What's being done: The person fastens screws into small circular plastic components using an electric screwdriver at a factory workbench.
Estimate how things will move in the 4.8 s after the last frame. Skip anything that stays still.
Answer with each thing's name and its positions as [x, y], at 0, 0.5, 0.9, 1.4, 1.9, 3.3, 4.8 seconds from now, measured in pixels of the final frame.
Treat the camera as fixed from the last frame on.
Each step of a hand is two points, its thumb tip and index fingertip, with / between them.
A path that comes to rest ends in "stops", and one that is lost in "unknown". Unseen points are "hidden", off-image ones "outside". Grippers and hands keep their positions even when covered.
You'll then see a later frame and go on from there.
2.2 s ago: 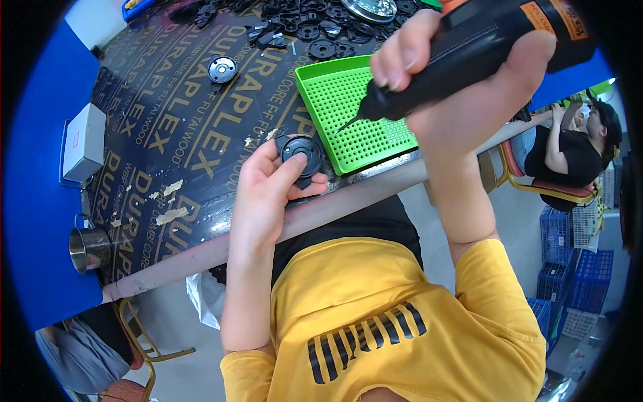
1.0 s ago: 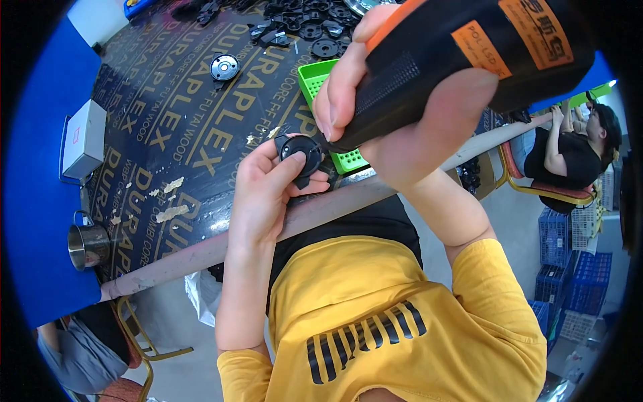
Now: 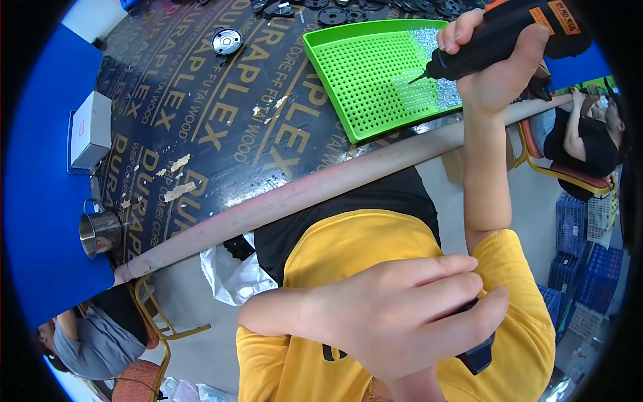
black and orange electric screwdriver: [502, 38] [497, 33] [493, 26] [486, 17] [487, 15] outside [530, 102]
round black plastic component: [474, 347] [494, 344] [522, 313] [427, 193] [299, 97] [308, 107] hidden
left hand: [467, 325]/[491, 293] [496, 309]/[517, 272] [510, 370]/[535, 299] [420, 205]/[440, 155] [275, 100]/[300, 88] [294, 103]/[313, 95] [244, 279]/[251, 255]
right hand: [541, 43]/[524, 11] [529, 27]/outside [534, 37]/[498, 4] [543, 53]/[504, 10] [537, 36]/outside outside/[331, 17] [478, 105]/[497, 72]

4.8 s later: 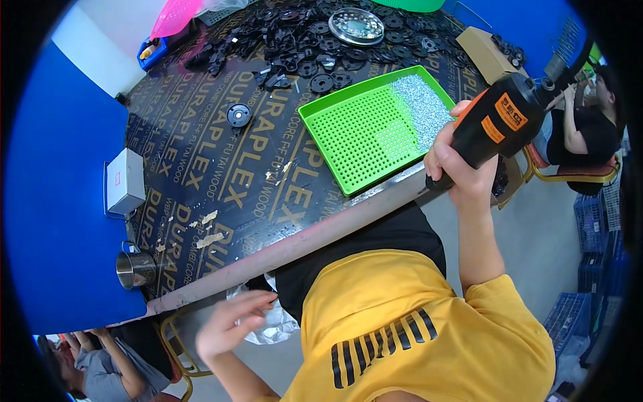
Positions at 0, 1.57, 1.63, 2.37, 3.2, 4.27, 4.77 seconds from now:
black and orange electric screwdriver: [487, 129] [433, 54] [433, 55] [426, 52] [293, 100] [406, 64] [439, 54]
round black plastic component: [239, 116] [303, 187] [303, 187] [310, 186] [314, 185] [315, 184] [307, 186]
left hand: [264, 313]/[270, 294] [301, 181]/[305, 170] [302, 181]/[306, 170] [312, 181]/[316, 173] [316, 181]/[320, 175] [318, 181]/[323, 174] [309, 181]/[313, 169]
right hand: [438, 148]/[454, 111] [401, 60]/[410, 67] [401, 61]/[411, 67] [401, 41]/[399, 17] [263, 133]/[260, 85] [387, 90]/[402, 43] [405, 61]/[413, 45]

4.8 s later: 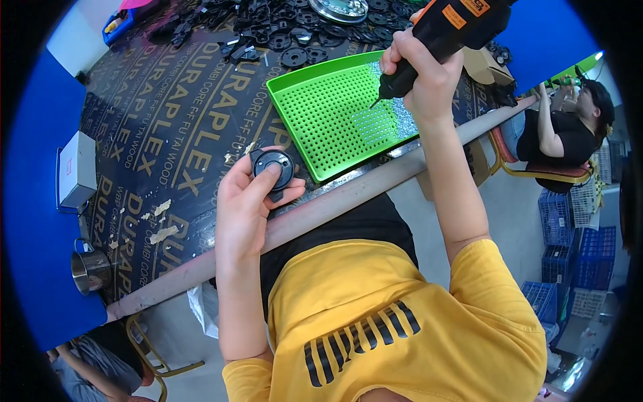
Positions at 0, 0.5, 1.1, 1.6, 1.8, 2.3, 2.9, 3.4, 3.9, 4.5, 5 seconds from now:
black and orange electric screwdriver: [440, 35] [442, 38] [459, 23] [357, 40] [354, 50] [322, 65] [324, 61] [461, 43] [451, 47] [469, 43] [373, 36]
round black plastic component: [273, 170] [275, 167] [278, 163] [279, 163] [279, 163] [281, 176] [282, 184] [274, 163] stops
right hand: [401, 37]/[411, 22] [445, 70]/[453, 42] [434, 19]/[426, 34] [273, 74]/[278, 47] [263, 94]/[272, 69] [227, 159]/[239, 146] [240, 152]/[245, 76] [415, 45]/[421, 43] [406, 50]/[411, 56] [436, 36]/[442, 24] [279, 79]/[285, 39]

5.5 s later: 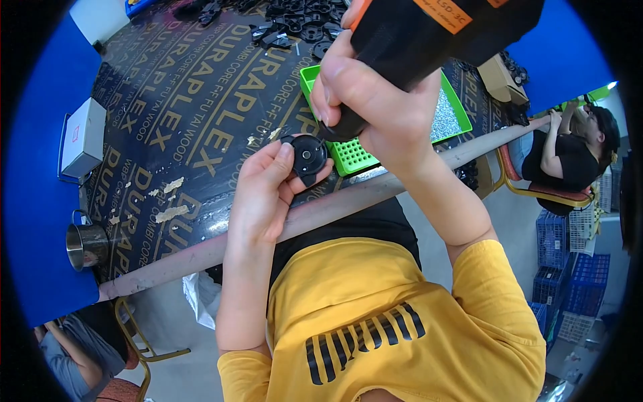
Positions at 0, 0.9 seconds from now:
black and orange electric screwdriver: [412, 42] [478, 8]
left hand: [286, 139]/[311, 142] [276, 144]/[298, 132]
right hand: [328, 71]/[332, 48] [442, 6]/[451, 1]

